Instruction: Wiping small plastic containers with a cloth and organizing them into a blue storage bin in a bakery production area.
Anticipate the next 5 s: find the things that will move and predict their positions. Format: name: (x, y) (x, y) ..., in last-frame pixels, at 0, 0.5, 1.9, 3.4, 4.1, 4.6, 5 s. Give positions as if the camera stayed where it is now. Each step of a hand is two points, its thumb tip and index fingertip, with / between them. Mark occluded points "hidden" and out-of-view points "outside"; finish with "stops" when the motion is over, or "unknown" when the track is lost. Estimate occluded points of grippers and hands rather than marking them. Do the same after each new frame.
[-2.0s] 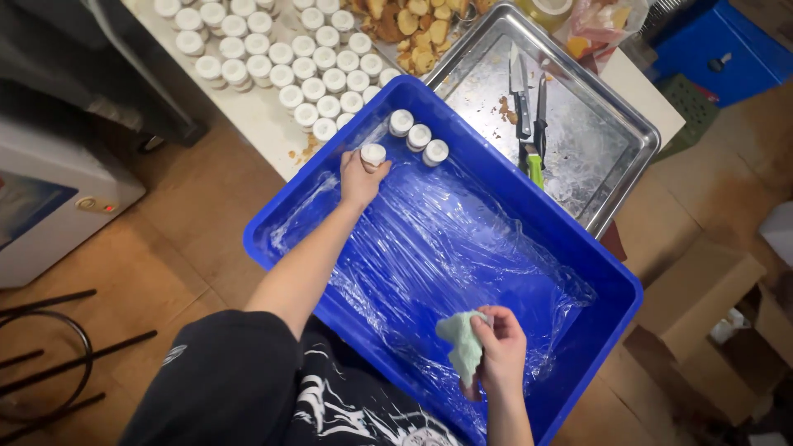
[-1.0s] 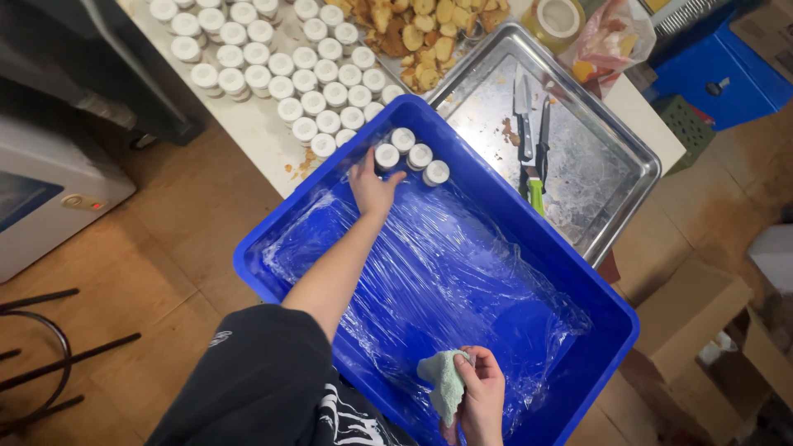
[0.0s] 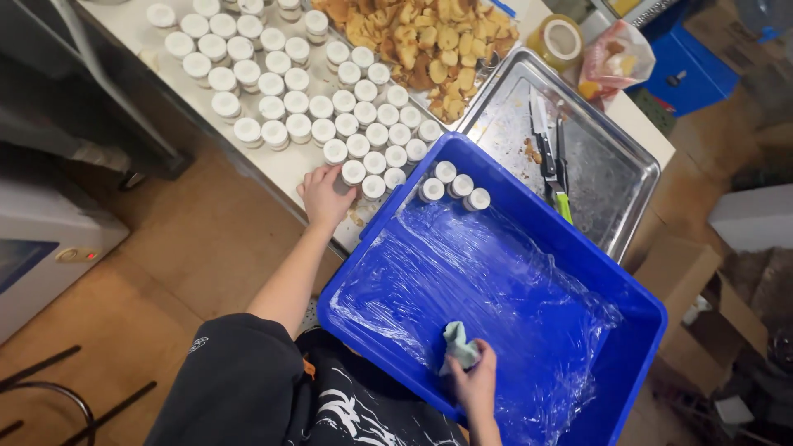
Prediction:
small white-lidded jar: (352, 173) (323, 198) (503, 413) outside outside outside outside
green and purple cloth: (457, 349) (475, 344) (497, 386) outside outside outside outside
left hand: (356, 190)/(343, 167) (339, 208)/(318, 190) (491, 392)/(480, 363) outside outside outside outside
right hand: (450, 355)/(480, 339) (482, 351)/(494, 342) (502, 381)/(508, 372) outside outside outside outside

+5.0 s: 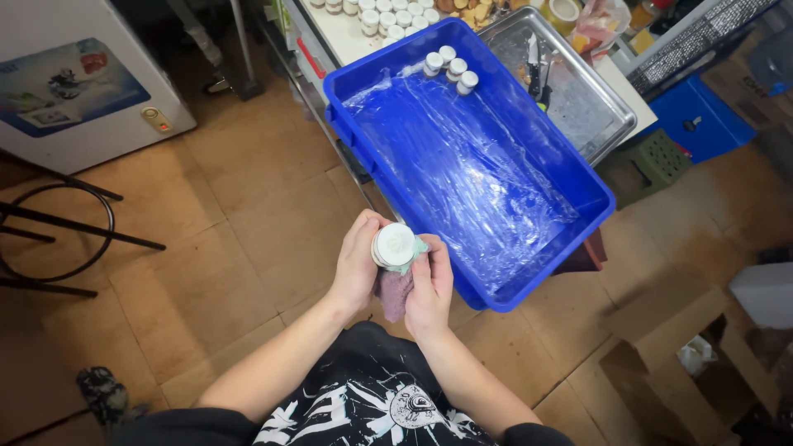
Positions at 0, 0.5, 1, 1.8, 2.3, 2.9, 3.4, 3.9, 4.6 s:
small white-lidded jar: (393, 247) (334, 237) (381, 224) (440, 170) (448, 79) (455, 72) (459, 66) (465, 72) (465, 72)
green and purple cloth: (398, 285) (349, 282) (393, 262) (490, 235) (502, 214) (483, 223) (480, 231) (490, 239) (500, 256)
left hand: (370, 219)/(387, 231) (340, 209)/(348, 224) (385, 203)/(393, 219) (446, 199)/(443, 184) (455, 102)/(440, 86) (462, 93)/(446, 76) (459, 90)/(444, 74) (448, 91)/(434, 74) (386, 15)/(389, 26)
right hand: (421, 254)/(414, 245) (374, 235)/(365, 229) (406, 206)/(394, 205) (513, 198)/(500, 198) (534, 194)/(522, 193) (518, 210)/(506, 208) (514, 218)/(503, 217) (524, 228)/(514, 225) (535, 243)/(523, 239)

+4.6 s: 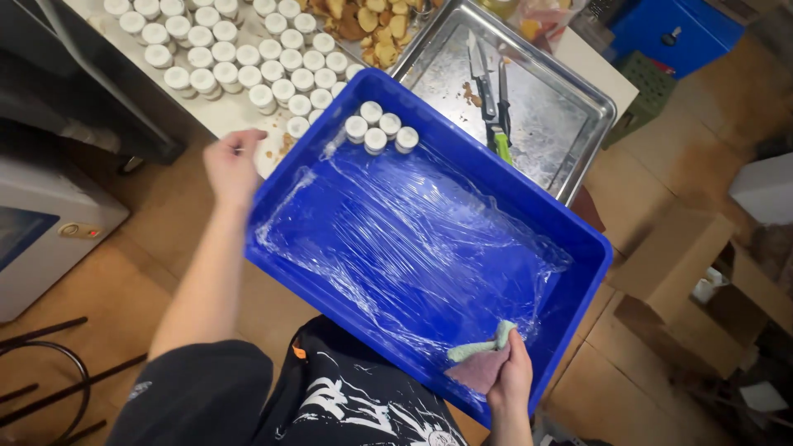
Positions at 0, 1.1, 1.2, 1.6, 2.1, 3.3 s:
small white-lidded jar: (297, 128) (247, 135) (259, 153) (436, 335) (480, 432) (427, 344)
green and purple cloth: (481, 359) (467, 358) (468, 354) (472, 374) outside (449, 379)
left hand: (258, 133)/(268, 140) (271, 144)/(243, 125) (285, 166)/(253, 144) (454, 356)/(415, 322) outside/(465, 422) (422, 302)/(433, 319)
right hand: (516, 333)/(501, 329) (501, 329)/(487, 327) (502, 323)/(487, 322) (482, 362)/(495, 352) outside/(520, 435) (458, 326)/(451, 321)

